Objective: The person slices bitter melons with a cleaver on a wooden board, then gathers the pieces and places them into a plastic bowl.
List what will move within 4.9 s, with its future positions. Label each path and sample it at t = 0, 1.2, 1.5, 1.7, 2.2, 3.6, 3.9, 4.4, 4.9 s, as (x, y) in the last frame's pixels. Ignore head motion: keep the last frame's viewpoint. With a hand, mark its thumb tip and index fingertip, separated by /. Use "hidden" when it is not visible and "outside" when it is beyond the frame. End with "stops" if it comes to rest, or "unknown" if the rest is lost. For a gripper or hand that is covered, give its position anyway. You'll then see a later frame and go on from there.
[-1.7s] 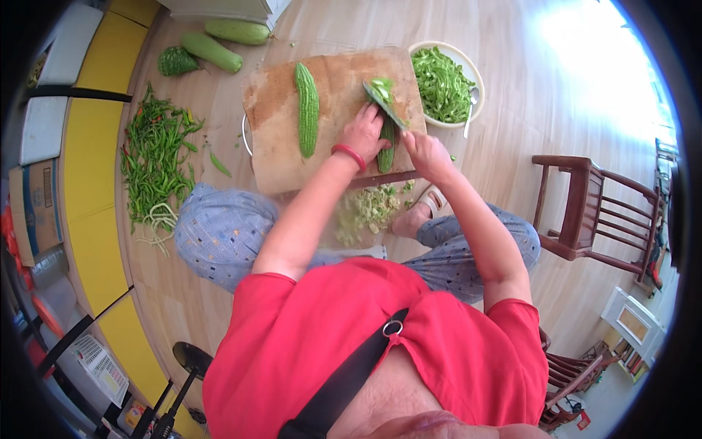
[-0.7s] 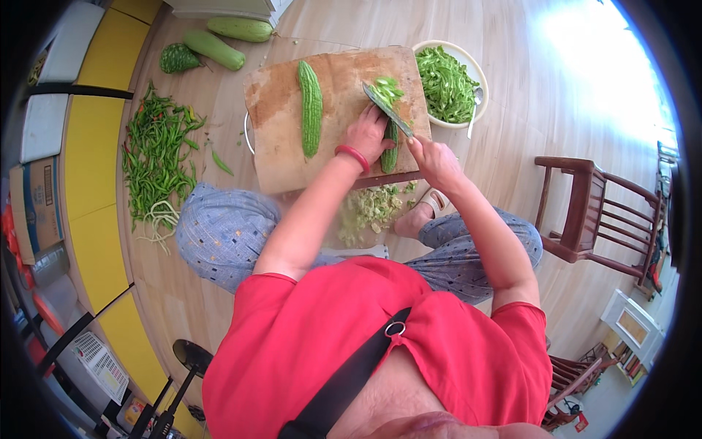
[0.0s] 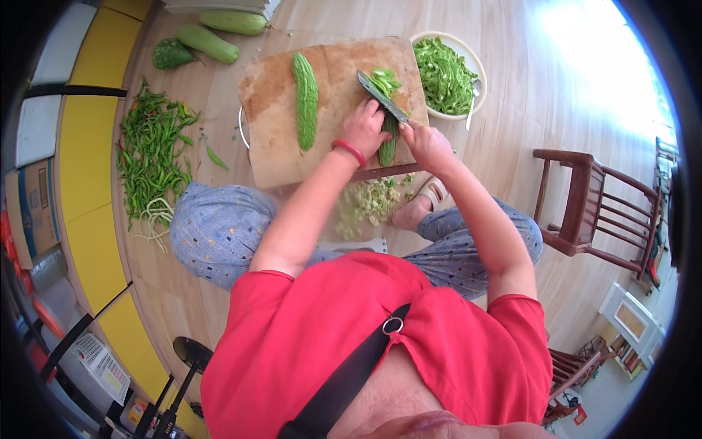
cleaver with black handle: (385, 100) (387, 117) (384, 115) (380, 107) (382, 111) (381, 122) (379, 116) (379, 119) (385, 111)
left hand: (387, 136)/(386, 110) (384, 137)/(383, 116) (383, 134)/(383, 116) (385, 136)/(385, 120) stops
right hand: (404, 130)/(412, 137) (406, 144)/(414, 151) (402, 144)/(411, 147) (399, 136)/(409, 145) (400, 141)/(409, 150) (403, 150)/(410, 157) (399, 146)/(407, 151) (400, 146)/(409, 155) (409, 128)/(413, 157)

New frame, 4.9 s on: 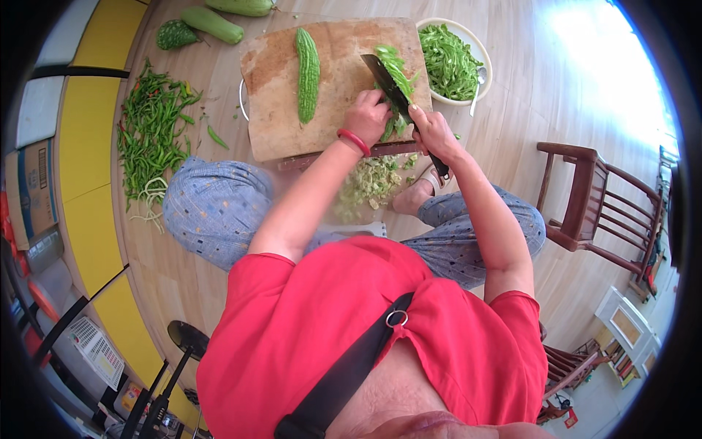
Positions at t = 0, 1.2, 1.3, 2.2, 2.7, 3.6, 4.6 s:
cleaver with black handle: (391, 90) (397, 114) (397, 115) (391, 114) (386, 108) (380, 107) (381, 115)
left hand: (390, 115)/(390, 105) (387, 136)/(391, 110) (386, 136)/(390, 112) (386, 137)/(387, 117) (386, 137)/(387, 117) (384, 135)/(387, 121) (383, 131)/(386, 120)
right hand: (414, 108)/(417, 138) (420, 144)/(423, 147) (419, 144)/(424, 148) (411, 141)/(419, 148) (408, 137)/(414, 144) (401, 136)/(411, 144) (402, 143)/(410, 150)

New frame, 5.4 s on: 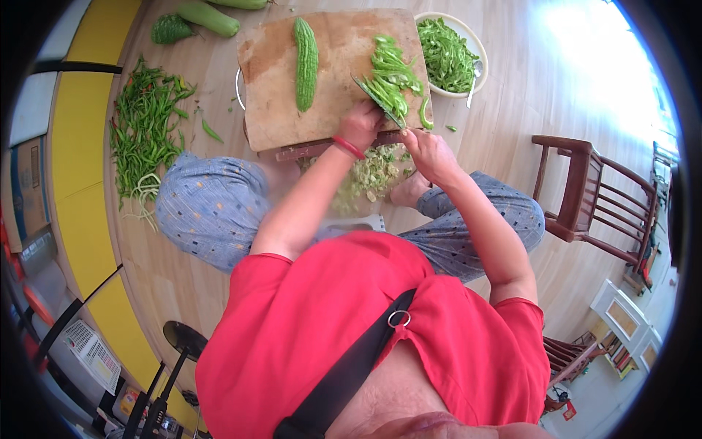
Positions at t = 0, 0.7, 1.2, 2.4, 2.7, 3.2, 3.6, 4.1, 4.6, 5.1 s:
cleaver with black handle: (381, 105) (375, 98) (381, 105) (378, 102) (377, 104) (368, 137) (373, 80) (457, 45) (472, 75) (431, 96)
bitter melon half: (307, 64) (307, 64) (307, 64) (307, 64) (307, 64) (307, 64) (307, 64) (307, 64) (313, 60) (366, 90)
pile of bitter melon slices: (393, 77) (393, 77) (393, 77) (393, 77) (393, 77) (393, 77) (399, 71) (445, 47) hidden hidden
left hand: (383, 119)/(383, 114) (377, 120)/(381, 118) (375, 121)/(378, 118) (372, 119)/(376, 118) (373, 119)/(376, 117) (320, 62)/(318, 61) (344, 111)/(344, 107) (360, 145)/(358, 140) (329, 106)/(324, 95) (370, 115)/(358, 84)
right hand: (403, 133)/(408, 139) (400, 131)/(405, 134) (406, 138)/(404, 132) (404, 127)/(403, 142) (401, 128)/(403, 144) (389, 165)/(400, 142) (388, 115)/(406, 99) (460, 62)/(458, 79) (489, 88)/(481, 104) (449, 118)/(443, 138)

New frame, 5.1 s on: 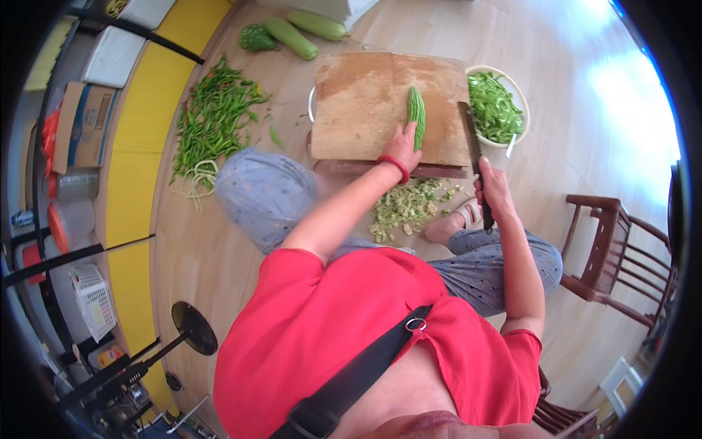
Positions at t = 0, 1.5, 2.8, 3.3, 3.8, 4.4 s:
cleaver with black handle: (471, 137) (431, 127) (432, 124) (430, 119) stops
bitter melon half: (416, 125) (424, 143) stops
left hand: (418, 151)/(411, 121) (426, 153)/(425, 125) (428, 147)/(430, 124) (428, 149)/(429, 127) (428, 146)/(429, 122) (429, 141)/(430, 122)
right hand: (484, 158)/(477, 177) (445, 150)/(452, 158) (446, 147)/(451, 157) (440, 146)/(448, 153) (439, 145)/(447, 149) (445, 142)/(452, 152)

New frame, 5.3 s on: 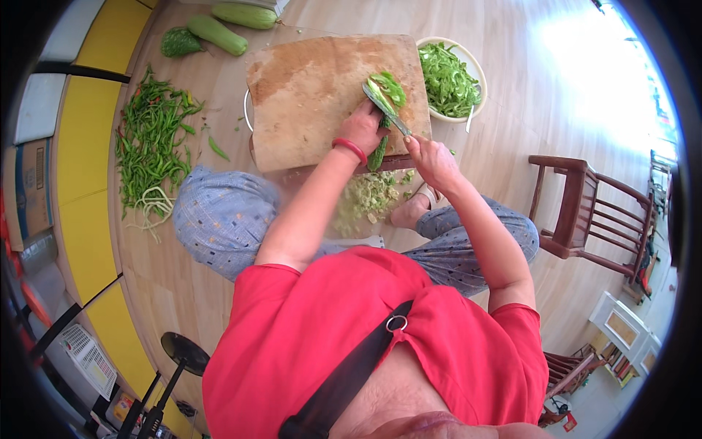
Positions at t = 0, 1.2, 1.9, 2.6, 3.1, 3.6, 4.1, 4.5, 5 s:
cleaver with black handle: (387, 111) (383, 98) (383, 109) (383, 110) (382, 111) (383, 118) (381, 116) (398, 101) (388, 112)
bitter melon half: (380, 142) (380, 139) (380, 142) (379, 144) (380, 143) (378, 144) (378, 145) (382, 126) (382, 131)
left hand: (386, 133)/(384, 108) (385, 131)/(385, 106) (388, 133)/(385, 113) (387, 130)/(385, 112) (385, 128)/(384, 115) (385, 129)/(383, 117) (386, 130)/(384, 120) (387, 112)/(381, 100) (380, 133)/(382, 110)
right hand: (410, 142)/(414, 146) (400, 133)/(407, 138) (406, 145)/(408, 141) (404, 141)/(408, 147) (406, 146)/(408, 149) (404, 150)/(408, 155) (404, 152)/(406, 151) (417, 122)/(416, 151) (411, 141)/(414, 149)

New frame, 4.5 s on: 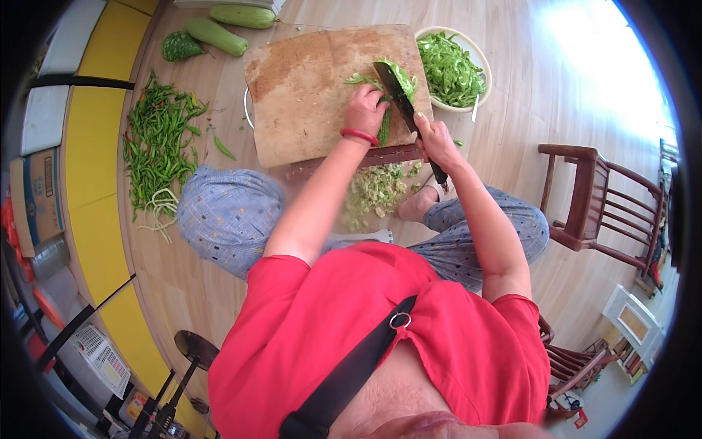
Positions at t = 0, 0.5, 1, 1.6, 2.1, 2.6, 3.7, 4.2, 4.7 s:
cleaver with black handle: (398, 93) (388, 105) (386, 102) (385, 100) (387, 105) (386, 108) stops
left hand: (388, 105)/(381, 94) (382, 127)/(383, 104) (383, 128)/(385, 104) (385, 129)/(386, 105) (386, 125)/(386, 101) (383, 126)/(383, 102) (382, 123)/(382, 108) (383, 124)/(384, 112) (384, 122)/(383, 114)
right hand: (418, 114)/(419, 144) (412, 134)/(416, 141) (415, 132)/(415, 135) (411, 134)/(411, 131) (412, 138)/(413, 139) (413, 142)/(412, 138) (408, 142)/(411, 142) (411, 141)/(412, 144) (407, 145)/(406, 139)

